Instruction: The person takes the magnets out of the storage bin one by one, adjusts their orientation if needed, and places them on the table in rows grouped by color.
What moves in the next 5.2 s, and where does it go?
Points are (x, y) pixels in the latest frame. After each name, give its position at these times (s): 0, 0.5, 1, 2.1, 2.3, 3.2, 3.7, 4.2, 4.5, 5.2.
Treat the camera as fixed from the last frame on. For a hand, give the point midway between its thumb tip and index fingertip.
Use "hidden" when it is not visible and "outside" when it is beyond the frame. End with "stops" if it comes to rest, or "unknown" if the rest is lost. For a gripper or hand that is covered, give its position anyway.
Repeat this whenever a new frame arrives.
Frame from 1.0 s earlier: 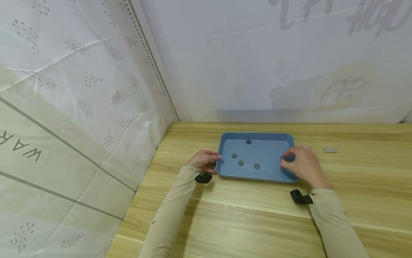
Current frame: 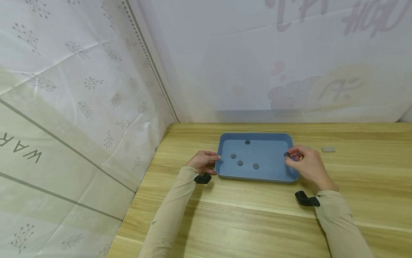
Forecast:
round dark gray magnet: (286, 155) (292, 155) (301, 157) (304, 157) (303, 158) stops
right hand: (283, 158) (289, 158) (298, 160) (302, 160) (300, 159) (296, 159) (297, 158) (297, 158) (297, 158) (299, 152)

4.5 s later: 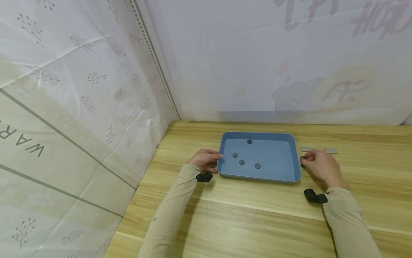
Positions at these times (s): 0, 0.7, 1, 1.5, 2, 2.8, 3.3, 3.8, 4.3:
right hand: (299, 159) (302, 153) (301, 145) (282, 146) (264, 151) (254, 166) stops

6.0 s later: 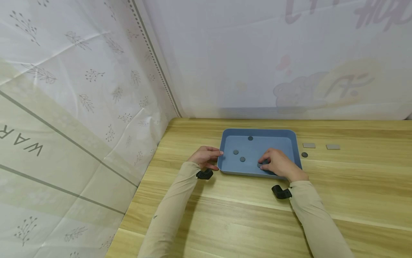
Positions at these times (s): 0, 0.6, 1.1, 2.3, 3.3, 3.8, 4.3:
round dark gray magnet: (259, 166) (260, 166) (260, 165) (262, 162) (274, 159) (285, 157) (305, 153)
right hand: (255, 166) (256, 168) (256, 167) (258, 165) (271, 162) (281, 161) (302, 157)

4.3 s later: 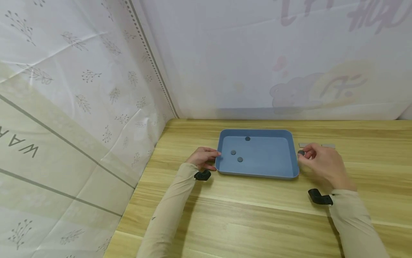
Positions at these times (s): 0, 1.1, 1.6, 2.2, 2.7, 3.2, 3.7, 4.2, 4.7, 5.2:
round dark gray magnet: (301, 153) (312, 154) (311, 154) stops
right hand: (299, 157) (309, 156) (306, 156) (306, 157) (305, 156) (305, 156) (306, 154) (306, 148) (281, 137) (245, 151)

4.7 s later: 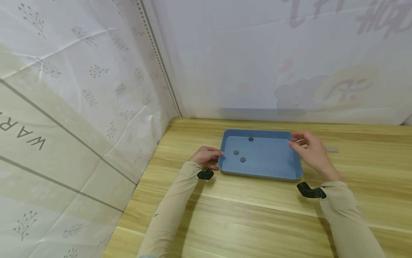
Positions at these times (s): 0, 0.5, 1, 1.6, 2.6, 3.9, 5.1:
right hand: (286, 139) (248, 152) (239, 159) (238, 161) (238, 162) stops

